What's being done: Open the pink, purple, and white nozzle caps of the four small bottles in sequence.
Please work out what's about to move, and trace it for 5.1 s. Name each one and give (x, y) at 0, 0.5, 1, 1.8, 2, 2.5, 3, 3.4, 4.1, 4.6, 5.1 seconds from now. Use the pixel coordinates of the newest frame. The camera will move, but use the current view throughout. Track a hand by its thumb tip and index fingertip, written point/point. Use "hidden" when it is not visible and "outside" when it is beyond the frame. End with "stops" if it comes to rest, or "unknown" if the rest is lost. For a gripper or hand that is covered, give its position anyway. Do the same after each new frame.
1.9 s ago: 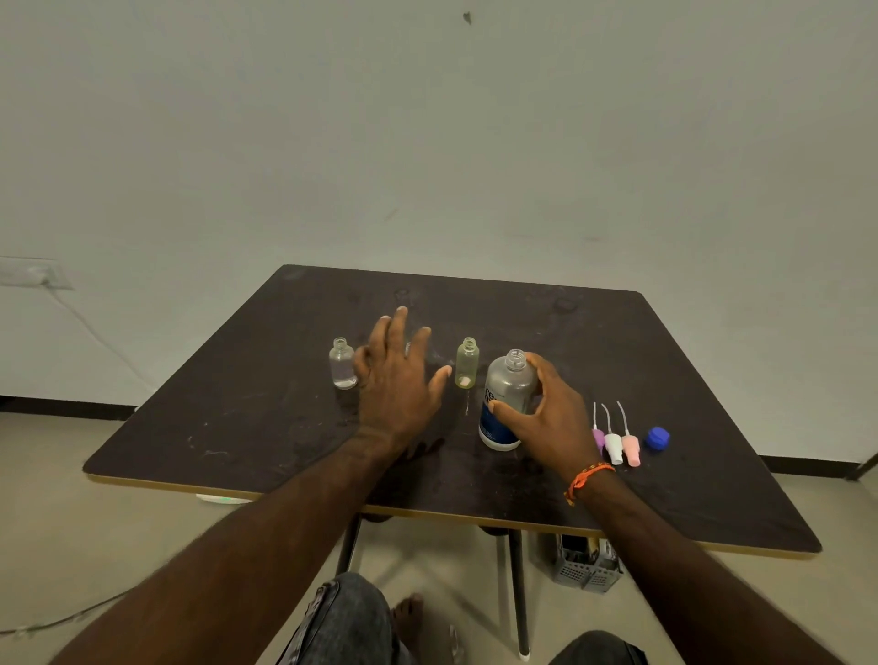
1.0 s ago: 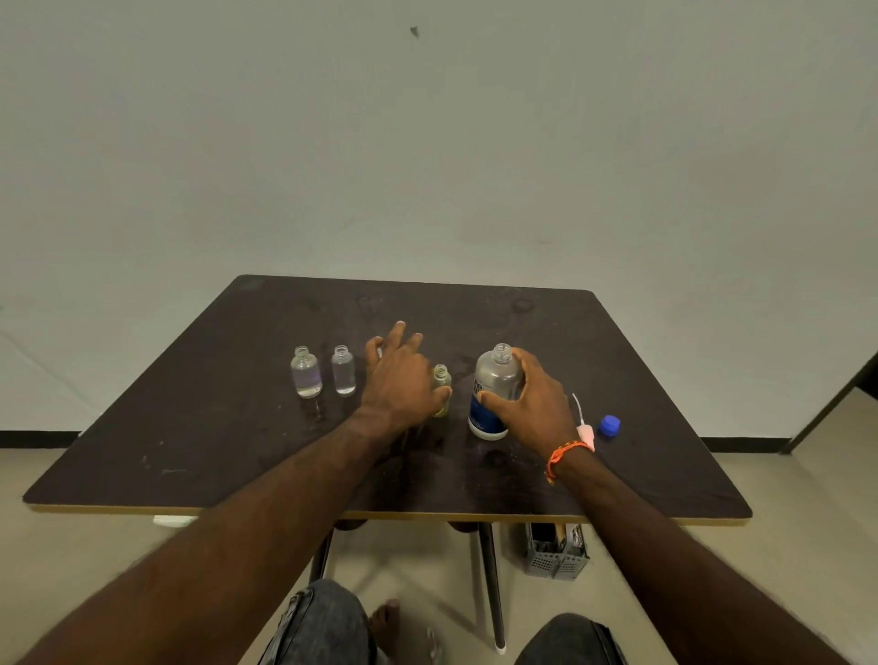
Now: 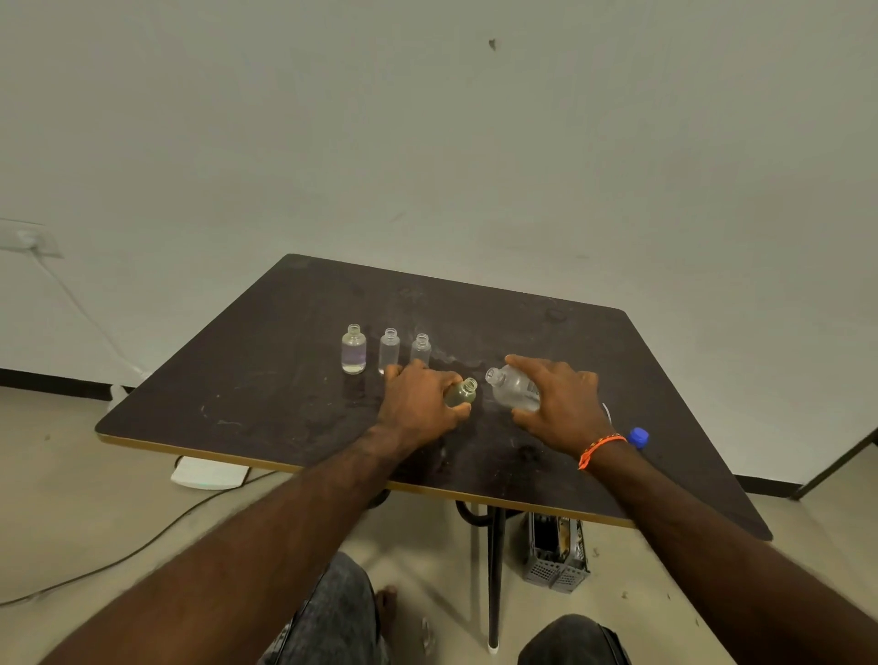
large sanitizer bottle with blue label: (521, 391) (529, 389) (534, 387) (536, 387) (537, 384) (538, 383) (538, 383) (536, 383) (513, 387) stops
small yellowish bottle: (461, 394) (468, 396) (470, 396) (471, 397) (471, 396) (471, 395) (471, 396) (469, 397) (455, 395) (454, 387) (452, 365)
left hand: (470, 398)/(461, 380) (476, 402)/(466, 372) (478, 402)/(468, 372) (479, 404)/(469, 373) (479, 403)/(469, 374) (479, 404)/(470, 375) (478, 404)/(470, 374) (477, 403)/(469, 373) (466, 396)/(455, 372) (459, 392)/(446, 374) (459, 367)/(441, 355)
right hand: (512, 408)/(512, 354) (519, 407)/(510, 350) (525, 405)/(511, 349) (528, 404)/(511, 350) (529, 401)/(512, 349) (531, 402)/(513, 349) (532, 400)/(513, 347) (531, 401)/(510, 348) (496, 406)/(511, 351) (498, 400)/(529, 357) (501, 395)/(529, 355)

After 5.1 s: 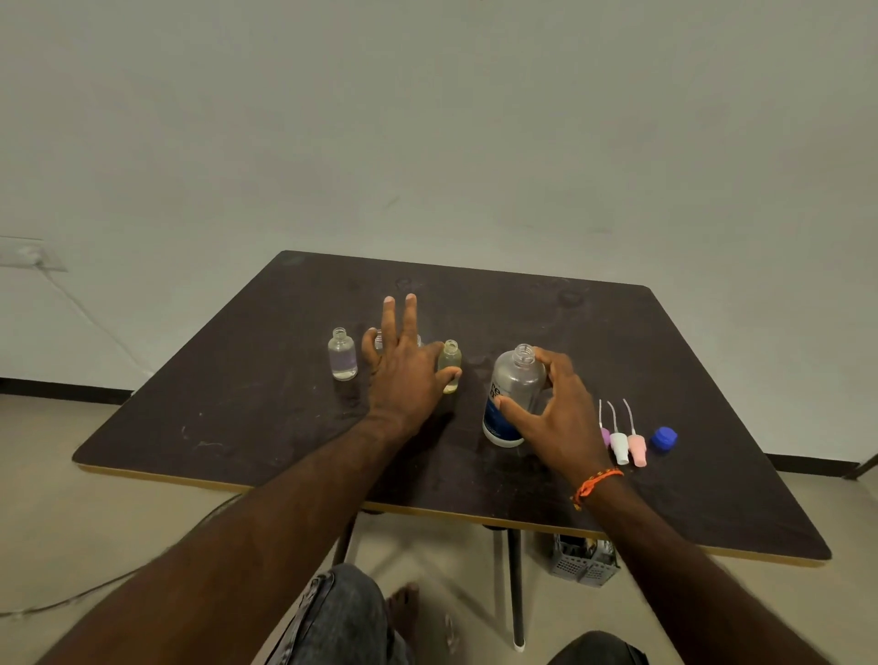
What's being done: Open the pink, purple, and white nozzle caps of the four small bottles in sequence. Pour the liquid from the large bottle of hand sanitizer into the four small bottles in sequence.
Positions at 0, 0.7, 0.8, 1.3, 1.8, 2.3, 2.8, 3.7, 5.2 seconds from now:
large sanitizer bottle with blue label: (512, 396) (512, 399) (513, 398) (468, 397) (506, 379) (589, 341) stops
small yellowish bottle: (449, 366) (447, 359) (447, 359) (447, 359) (447, 359) (447, 359) (447, 359) (446, 370) (451, 414)
pink screw cap: hidden hidden hidden (581, 429) (581, 429) (581, 429) (581, 429) (581, 429) (461, 383)
left hand: (456, 369)/(437, 355) (442, 380)/(428, 319) (452, 406)/(442, 339) (449, 428)/(432, 370) (500, 405)/(492, 356) (558, 377)/(568, 327) (541, 370)/(551, 313) (457, 369)/(446, 355) (457, 418)/(451, 381)
right hand: (499, 401)/(531, 353) (499, 402)/(532, 353) (498, 403)/(533, 354) (451, 401)/(490, 352) (493, 379)/(529, 333) (576, 340)/(609, 304) (588, 357)/(622, 317) (452, 373)/(456, 348) (459, 390)/(453, 366)

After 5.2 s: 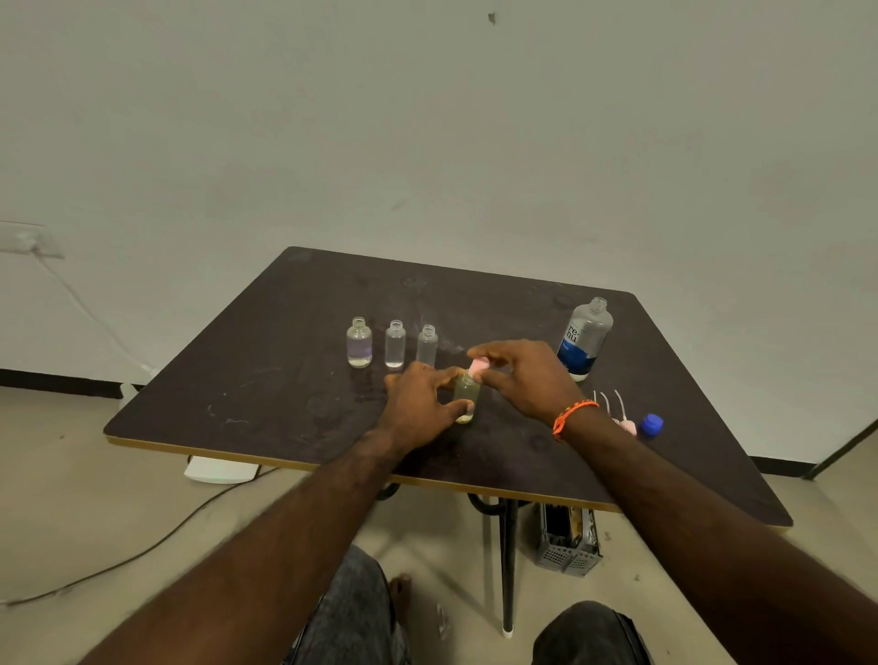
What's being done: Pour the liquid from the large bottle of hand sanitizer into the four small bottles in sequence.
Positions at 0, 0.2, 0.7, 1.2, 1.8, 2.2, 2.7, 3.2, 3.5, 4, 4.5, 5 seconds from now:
small yellowish bottle: (465, 396) (464, 398) (464, 400) (462, 399) (463, 398) (464, 398) (462, 396) (472, 374) (470, 351) stops
pink screw cap: (477, 367) (472, 369) (470, 371) (470, 371) (471, 369) (471, 368) (469, 369) (478, 350) (475, 328) stops
small clear slim bottle: (427, 347) (427, 347) (427, 347) (427, 347) (427, 347) (427, 347) (427, 347) (427, 347) (427, 347) (428, 349) (429, 351) (476, 402)
purple spray nozzle: (598, 421) (598, 421) (598, 421) (598, 421) (598, 421) (598, 421) (598, 421) (598, 421) (598, 421) (598, 421) (598, 421) (577, 407)
left hand: (471, 400)/(465, 367) (470, 399)/(465, 368) (467, 399)/(466, 376) (467, 400)/(465, 381) (471, 404)/(463, 384) (471, 405)/(463, 386) (471, 404)/(462, 390) (468, 395)/(464, 367) (465, 407)/(465, 355) (445, 351)/(434, 333) (442, 351)/(422, 346) (488, 402)/(472, 379)
right hand: (476, 373)/(470, 352) (470, 372)/(464, 352) (448, 384)/(463, 352) (460, 382)/(463, 349) (469, 370)/(464, 350) (466, 376)/(462, 353) (468, 377)/(470, 349) (475, 376)/(484, 359) (471, 354)/(480, 339) (491, 371)/(501, 348) (500, 384)/(505, 363) (581, 401)/(587, 398)

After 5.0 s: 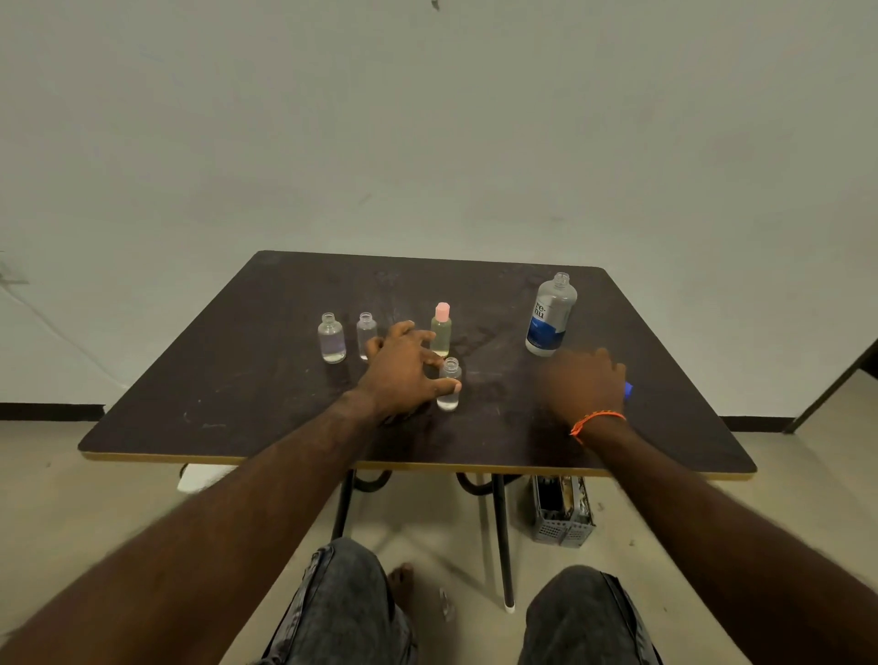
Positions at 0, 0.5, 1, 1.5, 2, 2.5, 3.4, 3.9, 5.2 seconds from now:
purple spray nozzle: (542, 377) (515, 364) (488, 350) (480, 320) (455, 349) (452, 353) stops
left hand: (459, 382)/(443, 362) (459, 384)/(443, 365) (458, 386)/(442, 360) (458, 386)/(443, 364) (458, 389)/(441, 365) (457, 389)/(444, 372) (458, 394)/(443, 379) (458, 396)/(442, 381) (459, 398)/(444, 389)
right hand: (550, 373)/(557, 370) (551, 382)/(562, 379) (494, 353)/(488, 351) (464, 324)/(458, 327) (439, 362)/(441, 343) (445, 367)/(462, 338) (446, 365)/(459, 330) (445, 368)/(464, 337) (445, 371)/(457, 336)

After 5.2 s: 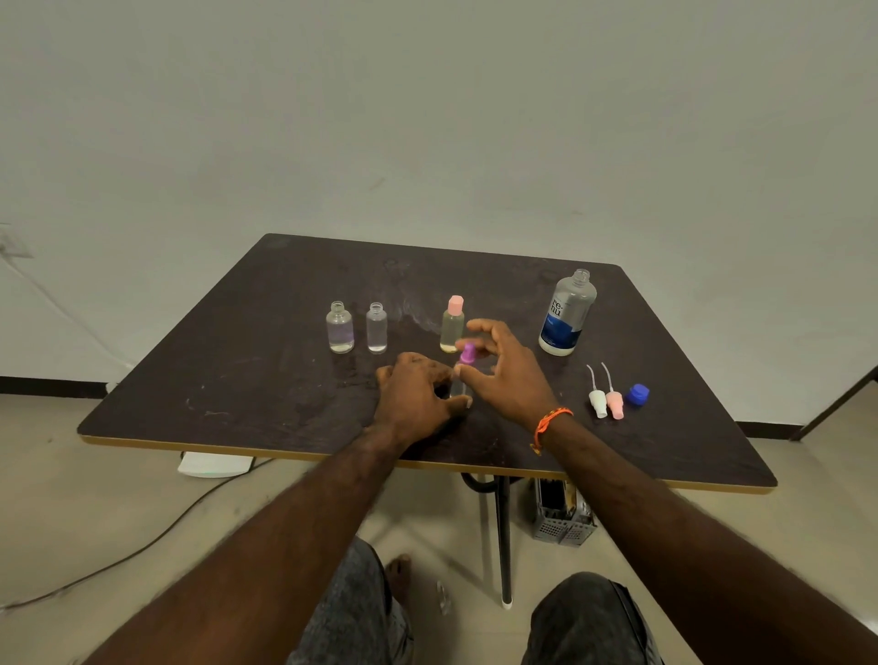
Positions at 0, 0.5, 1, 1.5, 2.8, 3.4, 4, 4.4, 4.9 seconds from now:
small clear slim bottle: (461, 385) (455, 375) (433, 344) (430, 328) stops
purple spray nozzle: (468, 354) (459, 346) (434, 316) (432, 301) stops
small clear slim bottle: (376, 328) (376, 328) (376, 328) (376, 328) (445, 377) (483, 391) (483, 388) (478, 386) (476, 388)
white spray nozzle: (598, 402) (598, 402) (598, 402) (598, 402) (598, 402) (570, 377) (536, 348) (530, 326) (481, 354)
left hand: (470, 397)/(454, 386) (460, 387)/(445, 381) (432, 362)/(428, 358) (423, 358)/(419, 339) (459, 382)/(441, 372) (490, 397)/(471, 375) (487, 395)/(469, 370) (484, 395)/(468, 378) (481, 395)/(465, 377)
right hand: (458, 369)/(472, 332) (457, 374)/(471, 368) (448, 355)/(441, 346) (446, 360)/(435, 337) (523, 383)/(521, 365) (582, 391)/(591, 392) (528, 349)/(529, 334) (519, 337)/(513, 322) (478, 368)/(472, 338)

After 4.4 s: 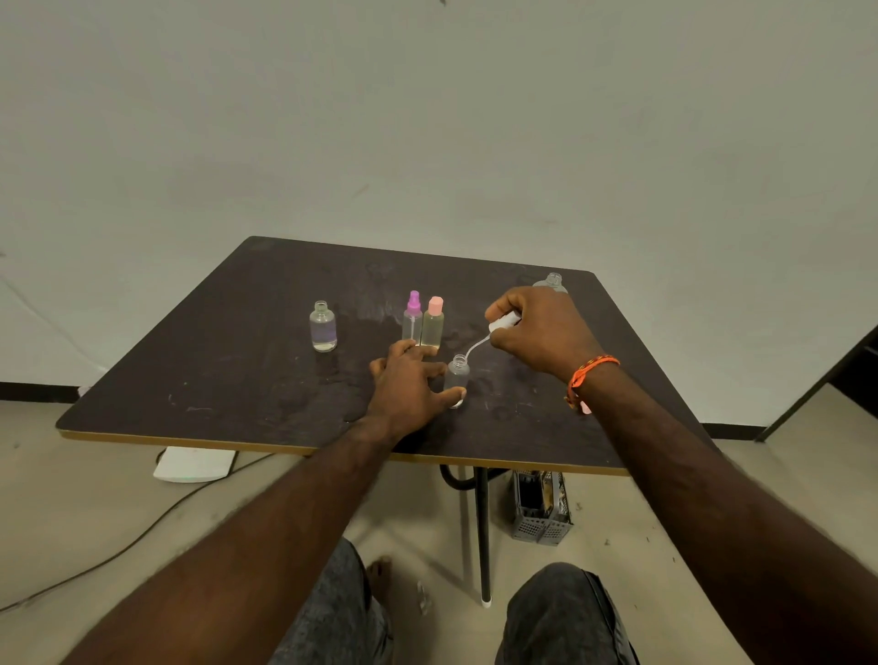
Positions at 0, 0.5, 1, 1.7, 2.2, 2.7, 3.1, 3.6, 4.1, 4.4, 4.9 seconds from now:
small clear slim bottle: (457, 381) (455, 383) (456, 384) (454, 383) (455, 382) (453, 384) (455, 383) (449, 378) (387, 344) (386, 330) (386, 326)
white spray nozzle: (503, 322) (459, 350) (461, 351) (461, 350) (462, 351) (461, 351) (461, 350) (456, 349) (387, 317) (389, 303) (388, 300)
left hand: (462, 390)/(447, 374) (459, 390)/(444, 374) (461, 391)/(445, 369) (459, 392)/(442, 368) (460, 394)/(442, 367) (459, 395)/(441, 371) (459, 396)/(443, 370) (450, 392)/(431, 391) (380, 345)/(381, 340) (382, 335)/(377, 331) (343, 323)/(323, 309)
right hand: (494, 333)/(488, 319) (456, 364)/(451, 335) (451, 366)/(458, 323) (448, 360)/(466, 320) (454, 363)/(475, 330) (443, 361)/(469, 327) (449, 359)/(472, 328) (452, 368)/(461, 365) (401, 355)/(396, 342) (395, 353)/(393, 329) (402, 360)/(397, 341)

